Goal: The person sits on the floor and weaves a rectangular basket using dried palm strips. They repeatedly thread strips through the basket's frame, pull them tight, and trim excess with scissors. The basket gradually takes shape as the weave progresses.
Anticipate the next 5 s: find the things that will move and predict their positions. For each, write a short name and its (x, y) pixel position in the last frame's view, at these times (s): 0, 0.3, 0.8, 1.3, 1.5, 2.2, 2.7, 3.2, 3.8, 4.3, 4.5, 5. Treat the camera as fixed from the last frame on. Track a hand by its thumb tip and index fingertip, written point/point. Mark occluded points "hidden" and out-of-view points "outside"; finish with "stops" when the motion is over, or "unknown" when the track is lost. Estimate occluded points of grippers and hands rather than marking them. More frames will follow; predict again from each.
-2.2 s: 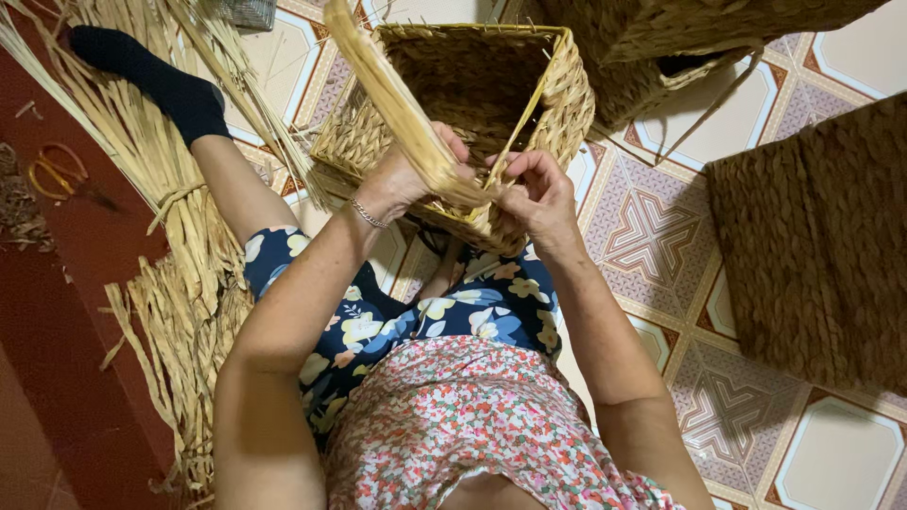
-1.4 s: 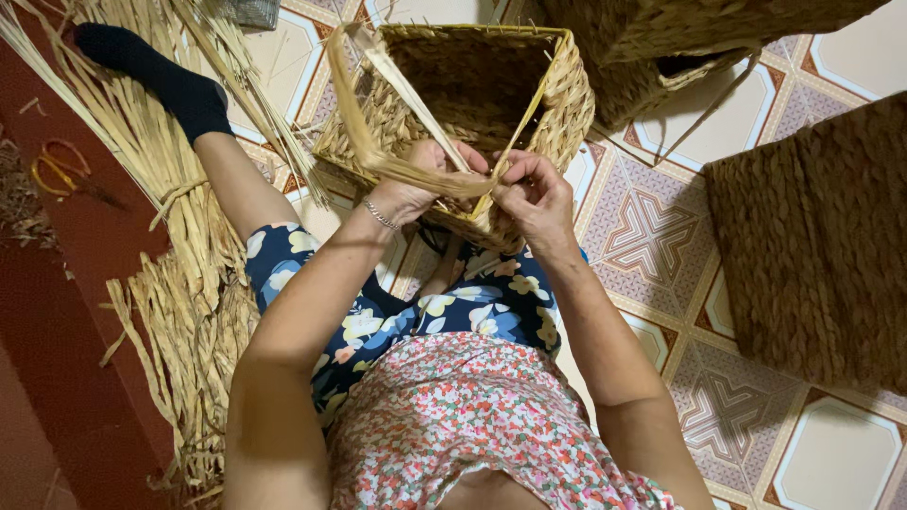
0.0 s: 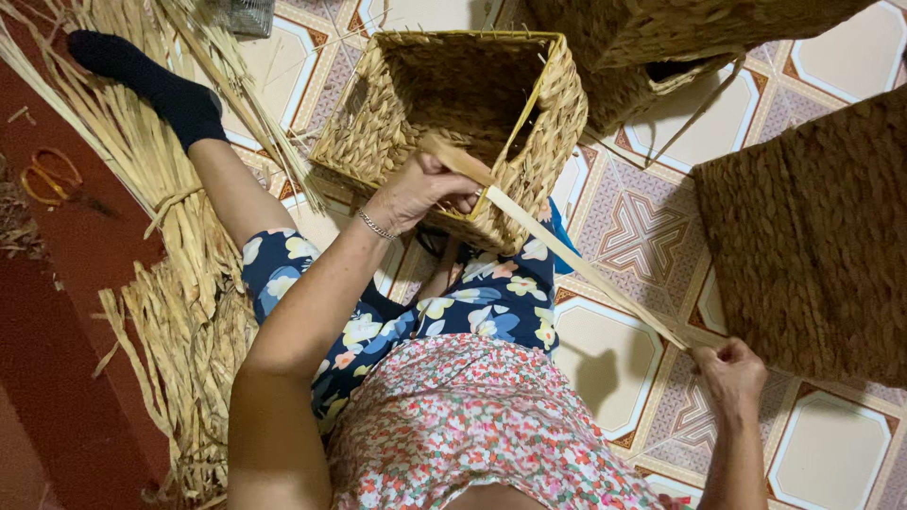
rectangular woven basket with yellow wire rim: (451, 130) (454, 122) (461, 121) (452, 111) (456, 110) (458, 113) (442, 118) (442, 108) (438, 85) (446, 92) stops
long dried palm strip: (567, 255) (601, 295) (533, 232) (509, 228) (511, 227) (509, 262) (444, 189) (233, 158) (229, 138) (191, 137) (324, 179) (409, 241)
left hand: (477, 184)/(481, 177) (475, 191)/(486, 179) (487, 196)/(481, 149) (489, 181)/(481, 171) (490, 181)/(485, 175) (493, 225)/(483, 156) (401, 162)/(431, 164) (104, 138)/(139, 137) (46, 116)/outside (112, 123)/(148, 127) (318, 109)/(358, 128) (449, 168)/(446, 161)
right hand: (703, 351)/(705, 353) (714, 398)/(733, 407) (561, 252)/(552, 235) (512, 238)/(521, 251) (516, 240)/(529, 254) (506, 280)/(522, 294) (478, 170)/(504, 133) (495, 171)/(512, 142) (468, 210)/(481, 174) (468, 208)/(483, 173) stops

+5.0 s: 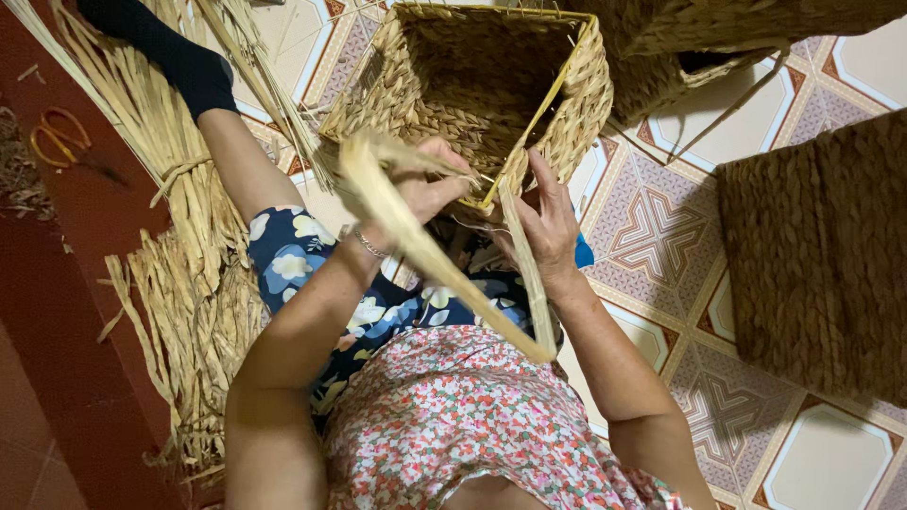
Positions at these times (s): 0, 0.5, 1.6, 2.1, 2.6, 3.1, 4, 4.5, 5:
rectangular woven basket with yellow wire rim: (469, 109) (472, 109) (468, 115) (462, 116) (452, 117) (458, 123) (461, 116) (461, 108) (472, 104)
long dried palm strip: (425, 255) (378, 263) (390, 212) (404, 209) (567, 271) (569, 316) (500, 271) (444, 216) (273, 155)
left hand: (469, 184)/(467, 176) (479, 191)/(471, 185) (485, 194)/(481, 181) (487, 198)/(487, 189) (486, 210)/(484, 173) (487, 202)/(477, 198) (486, 231)/(475, 204) (419, 184)/(438, 177) (153, 127)/(150, 109)
right hand: (490, 220)/(505, 190) (487, 224)/(507, 192) (501, 209)/(512, 197) (536, 230)/(541, 235) (676, 357)/(679, 359) (668, 376)/(681, 387) (497, 291)/(507, 296) (500, 222)/(526, 183) (486, 232)/(508, 188)

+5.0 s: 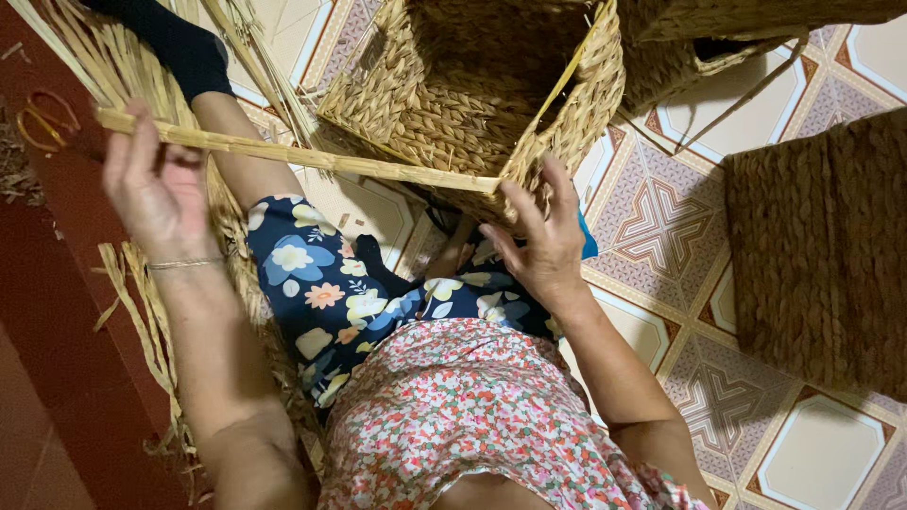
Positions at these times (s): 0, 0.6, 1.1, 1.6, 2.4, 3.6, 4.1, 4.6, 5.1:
rectangular woven basket with yellow wire rim: (472, 96) (473, 99) (472, 108) (470, 112) (474, 112) (460, 116) (450, 108) (456, 111) (472, 118)
long dried palm strip: (269, 152) (262, 141) (219, 186) (391, 178) (370, 186) (382, 205) (589, 256) (564, 308) (516, 234)
left hand: (145, 126)/(142, 107) (106, 135)/(36, 85) (179, 106)/(242, 132) (473, 186)/(460, 174) (488, 192)/(473, 175) (471, 190)/(482, 188) (476, 200)/(482, 191) (485, 206)/(488, 192) (491, 215)/(479, 201)
right hand: (488, 227)/(510, 182) (501, 224)/(505, 194) (500, 225)/(502, 190) (505, 225)/(505, 196) (502, 217)/(509, 197) (524, 211)/(528, 210) (732, 342)/(733, 341) (663, 355)/(671, 357) (521, 241)/(534, 255)

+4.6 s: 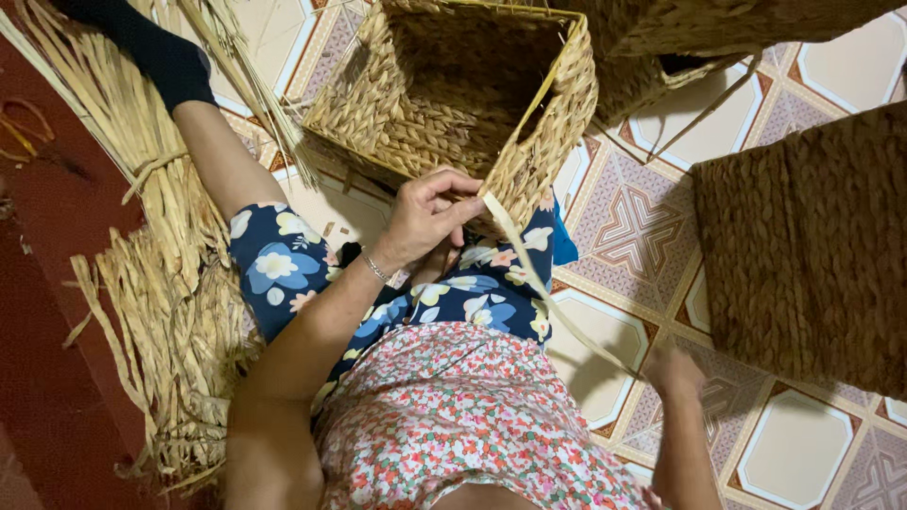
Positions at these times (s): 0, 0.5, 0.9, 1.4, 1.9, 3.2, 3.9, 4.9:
rectangular woven basket with yellow wire rim: (452, 105) (468, 113) (456, 104) (462, 100) (451, 105) (419, 218) (404, 202) (412, 206)
long dried palm strip: (553, 305) (510, 231) (494, 246) (459, 211) (485, 155) (251, 93) (229, 79) outside
left hand: (479, 203)/(483, 189) (485, 212)/(474, 198) (484, 213)/(467, 178) (417, 162)/(423, 135) (411, 146)/(415, 153) (237, 77)/(264, 78) (55, 82)/(27, 42) (478, 129)/(468, 107)
right hand: (647, 352)/(654, 354) (514, 239)/(527, 253) (489, 264)/(506, 274) (502, 235)/(550, 179) (550, 195)/(580, 140) (512, 127)/(520, 102) (501, 150)/(510, 126) (503, 147)/(525, 137)

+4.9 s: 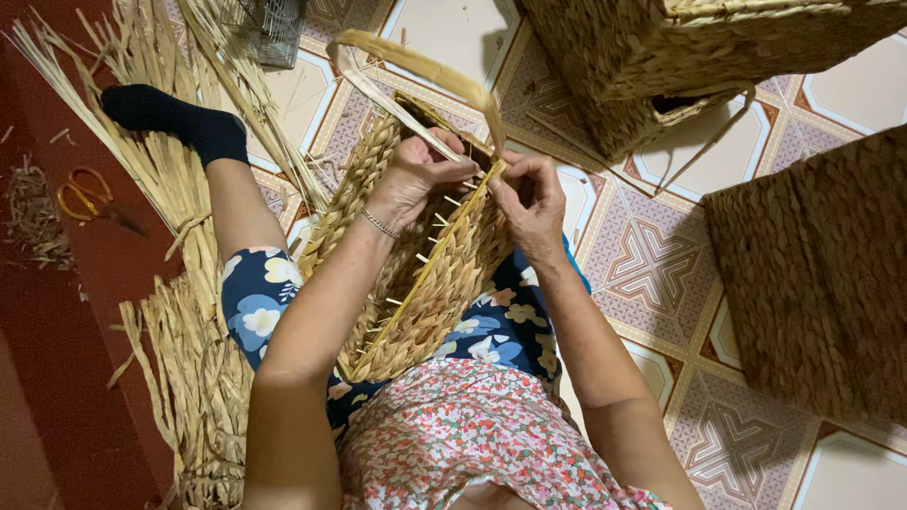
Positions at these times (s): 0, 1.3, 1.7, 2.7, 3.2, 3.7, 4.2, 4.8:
rectangular woven basket with yellow wire rim: (414, 241) (407, 235) (405, 229) (399, 224) (404, 233) (405, 224) stops
long dried palm strip: (383, 50) (557, 88) (537, 281) (498, 224) (423, 153) (240, 133) (250, 133) (295, 154)
left hand: (470, 168)/(461, 150) (472, 184)/(470, 156) (469, 174)/(478, 155) (466, 182)/(471, 149) (375, 146)/(401, 147) (121, 119)/(113, 111) (111, 132)/(70, 109) (414, 166)/(405, 156)
right hand: (494, 183)/(514, 173) (568, 298)/(570, 298) (599, 400)/(610, 398) (505, 256)/(506, 262) (491, 156)/(478, 139) (480, 171)/(489, 137) (474, 191)/(495, 140) (483, 190)/(500, 140)

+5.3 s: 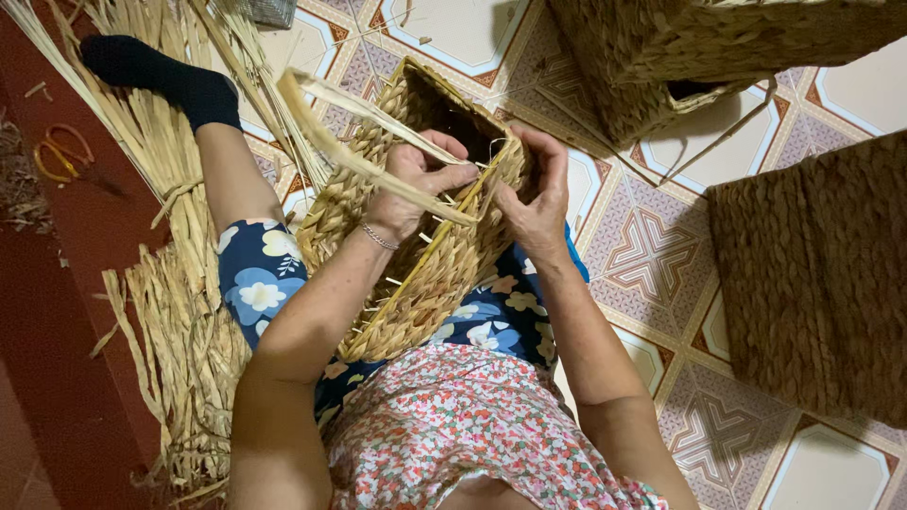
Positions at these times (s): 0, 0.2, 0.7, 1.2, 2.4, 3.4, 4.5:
rectangular woven basket with yellow wire rim: (414, 210) (414, 210) (411, 212) (414, 216) (428, 206) (410, 206) (410, 190)
long dried palm strip: (326, 142) (321, 162) (326, 126) (401, 146) (504, 212) (476, 189) (309, 105)
left hand: (472, 172)/(461, 156) (478, 173)/(467, 161) (470, 172)/(475, 159) (475, 173)/(478, 164) (486, 184)/(483, 177) (450, 147)/(461, 163) (116, 42)/(108, 26)
right hand: (488, 178)/(522, 138) (492, 179)/(512, 173) (488, 189)/(497, 174) (506, 219)/(519, 221) (508, 230)/(525, 246) (509, 161)/(514, 119) (475, 190)/(523, 114)

